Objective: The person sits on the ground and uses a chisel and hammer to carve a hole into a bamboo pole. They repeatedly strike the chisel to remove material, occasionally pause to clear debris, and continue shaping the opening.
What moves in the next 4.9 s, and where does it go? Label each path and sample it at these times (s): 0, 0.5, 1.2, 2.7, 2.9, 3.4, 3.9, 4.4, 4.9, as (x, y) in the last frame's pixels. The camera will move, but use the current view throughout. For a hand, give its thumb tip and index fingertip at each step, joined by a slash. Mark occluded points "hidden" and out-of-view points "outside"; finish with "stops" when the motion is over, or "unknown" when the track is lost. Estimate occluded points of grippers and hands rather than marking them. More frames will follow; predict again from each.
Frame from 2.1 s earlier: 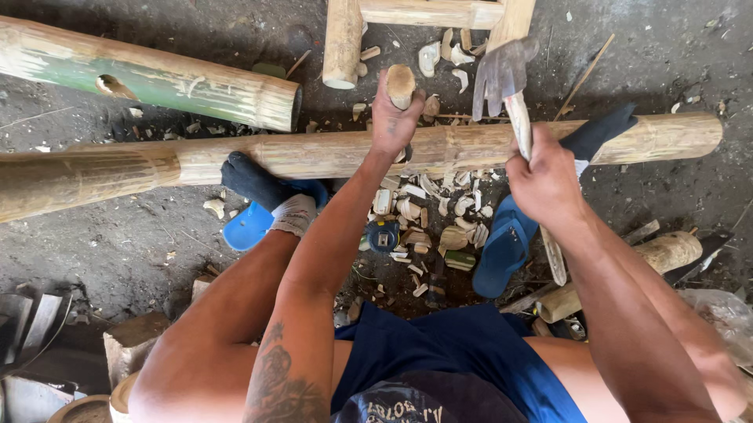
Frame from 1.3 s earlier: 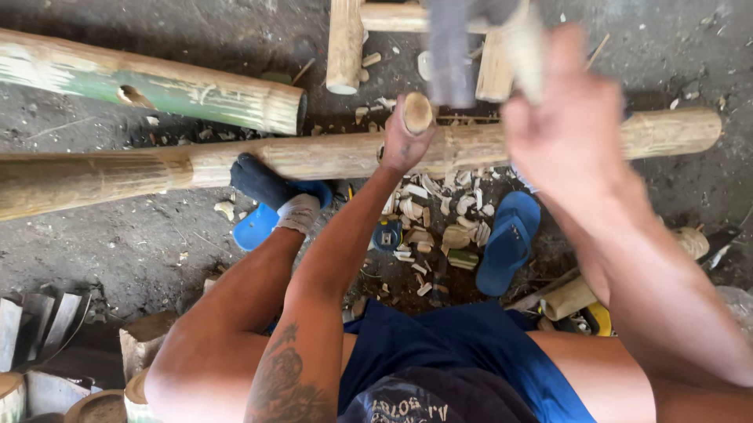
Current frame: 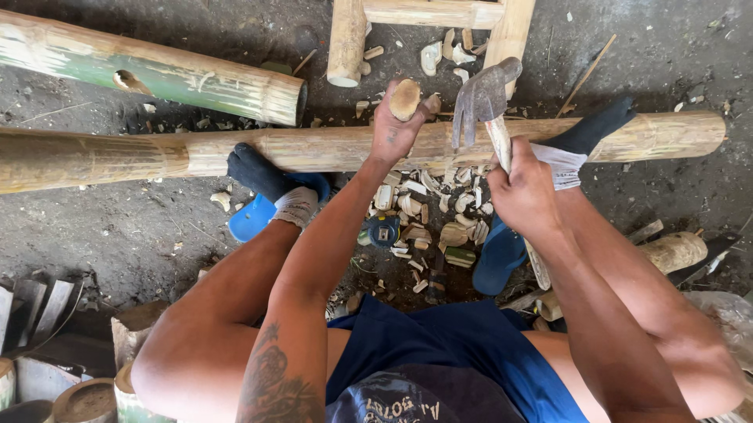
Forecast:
claw hammer with wooden handle: (498, 133) (471, 120) (485, 110) (496, 138) (484, 127) (442, 143) (433, 133) (453, 127) (424, 103)
chisel with wooden handle: (402, 110) (412, 124) (418, 130) (419, 117) (418, 118) (406, 136) (387, 123) (351, 108) (356, 117)
left hand: (428, 105)/(419, 93) (444, 130)/(433, 97) (442, 143)/(442, 111) (446, 118)/(424, 87) (444, 125)/(436, 96) (438, 143)/(437, 115) (415, 125)/(403, 100) (373, 86)/(354, 78) (378, 105)/(369, 100)
right hand: (500, 166)/(499, 156) (481, 155)/(492, 137) (495, 150)/(505, 134) (499, 168)/(499, 160) (486, 163)/(495, 147) (468, 168)/(479, 151) (449, 163)/(457, 144) (459, 156)/(462, 146) (438, 133)/(440, 117)

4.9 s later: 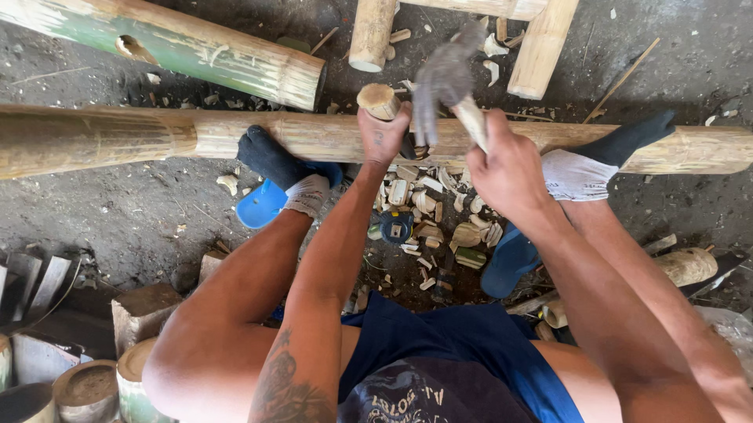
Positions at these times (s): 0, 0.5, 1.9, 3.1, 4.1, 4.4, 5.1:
claw hammer with wooden handle: (465, 108) (406, 106) (530, 159) (489, 125) (478, 147) (463, 152) (463, 86)
chisel with wooden handle: (382, 114) (389, 117) (443, 101) (420, 137) (404, 150) (387, 112) (388, 98)
left hand: (408, 103)/(398, 97) (422, 116)/(412, 102) (469, 102)/(462, 79) (440, 142)/(439, 130) (427, 161)/(422, 140) (406, 104)/(389, 92) (424, 102)/(414, 89)
right hand: (476, 141)/(480, 125) (446, 129)/(442, 107) (527, 189)/(530, 183) (507, 169)/(519, 149) (487, 180)/(498, 165) (474, 181)/(483, 170) (479, 122)/(485, 105)

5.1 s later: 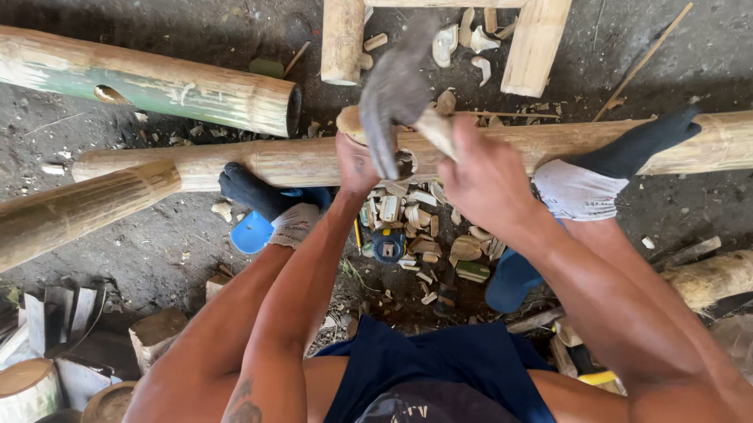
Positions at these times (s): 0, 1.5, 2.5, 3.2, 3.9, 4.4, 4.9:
claw hammer with wooden handle: (426, 121) (418, 177) (508, 233) (443, 243) (425, 240) (459, 234) (448, 257)
chisel with wooden handle: (356, 130) (398, 182) (423, 219) (406, 206) (404, 196) (402, 209) (388, 215)
left hand: (395, 132)/(384, 119) (408, 165)/(406, 150) (424, 254)/(455, 231) (427, 237)/(427, 209) (419, 222)/(415, 188) (408, 245)/(433, 223) (392, 242)/(411, 211)
right hand: (447, 158)/(453, 141) (444, 200)/(451, 178) (490, 243)/(501, 237) (450, 264)/(457, 259) (428, 241)/(440, 239) (456, 258)/(466, 245) (449, 279)/(459, 270)

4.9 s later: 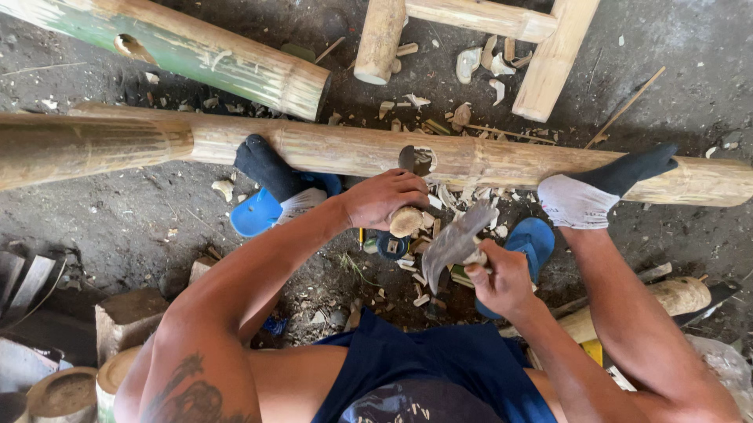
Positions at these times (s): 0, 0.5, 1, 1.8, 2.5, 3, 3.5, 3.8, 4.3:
claw hammer with wooden handle: (466, 247) (424, 204) (434, 171) (517, 216) (439, 275) (453, 242) (449, 264) (441, 271) (455, 216)
chisel with wooden handle: (406, 206) (401, 186) (403, 163) (428, 201) (429, 211) (426, 203) (421, 204) (423, 201) (420, 186)
left hand: (405, 233)/(430, 203) (412, 196)/(425, 174) (408, 190)/(428, 148) (413, 203)/(441, 202) (416, 230)/(449, 220) (414, 212)/(435, 210) (417, 220)/(439, 209) (428, 225)/(439, 196) (440, 206)/(452, 166)
right hand: (469, 265)/(473, 260) (412, 235)/(437, 222) (450, 180)/(452, 178) (518, 232)/(522, 245) (438, 290)/(467, 279) (451, 263)/(476, 260) (452, 281)/(476, 275) (445, 284)/(476, 273) (450, 236)/(485, 237)

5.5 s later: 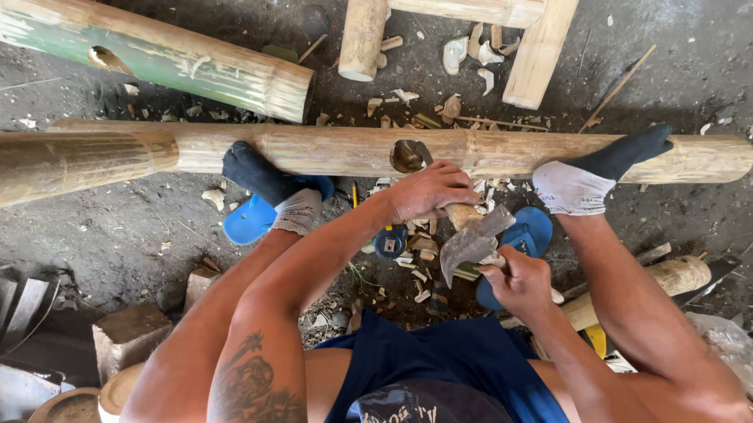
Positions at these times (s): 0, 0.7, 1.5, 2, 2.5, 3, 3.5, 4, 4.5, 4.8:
claw hammer with wooden handle: (485, 251) (481, 233) (464, 212) (457, 244) (439, 255) (416, 253) (404, 267) (403, 201) (453, 214) (523, 257)
chisel with wooden handle: (448, 193) (445, 187) (436, 176) (409, 205) (390, 195) (386, 193) (384, 188) (391, 172) (416, 191) (474, 203)
left hand: (443, 219)/(479, 202) (444, 211)/(471, 190) (434, 203)/(453, 183) (414, 223)/(432, 208) (392, 211)/(410, 192) (388, 208)/(405, 185) (386, 202)/(403, 181) (392, 189)/(399, 177) (449, 198)/(448, 171) (476, 232)/(502, 209)
right hand: (479, 265)/(496, 262) (482, 253)/(488, 247) (464, 227)/(472, 227) (454, 258)/(465, 253) (438, 272)/(464, 266) (413, 267)/(441, 254) (404, 283)/(432, 260) (401, 225)/(430, 221) (456, 226)/(460, 227) (514, 270)/(512, 266)

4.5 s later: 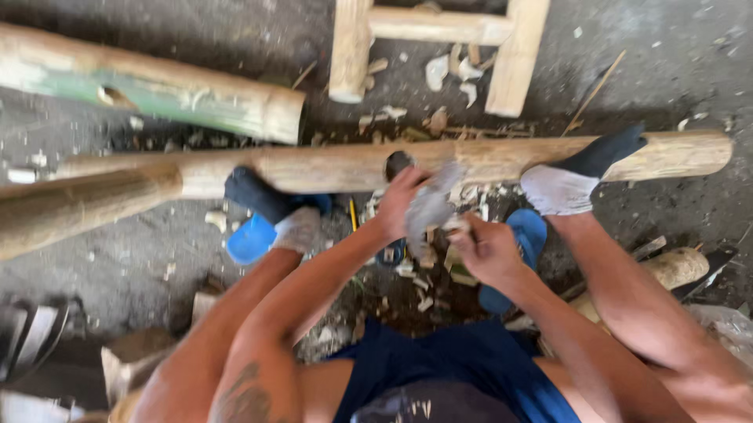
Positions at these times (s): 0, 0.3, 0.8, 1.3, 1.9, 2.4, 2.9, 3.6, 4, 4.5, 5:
claw hammer with wooden handle: (445, 216) (514, 254) (494, 251) (487, 244) (439, 198) (463, 230) (452, 259) (425, 230) (436, 223) (411, 206) (442, 173)
chisel with wooden handle: (408, 197) (464, 206) (446, 190) (431, 185) (400, 197) (396, 203) (398, 198) (394, 177) (393, 214) (388, 168) (388, 201)
left hand: (440, 202)/(438, 177) (469, 235)/(491, 210) (443, 213)/(476, 194) (433, 212)/(457, 185) (405, 203)/(429, 191) (404, 222)/(415, 202) (405, 219)/(413, 194) (394, 197)/(407, 171) (399, 220)/(411, 206) (398, 190)/(411, 163) (387, 210)/(406, 194)
right hand: (447, 227)/(452, 229) (505, 266)/(504, 263) (490, 259)/(491, 252) (478, 251)/(478, 239) (443, 207)/(451, 197) (465, 245)/(474, 248) (449, 269)/(463, 267) (410, 222)/(418, 202) (441, 241)/(455, 236) (419, 225)/(439, 229) (448, 192)/(460, 199)

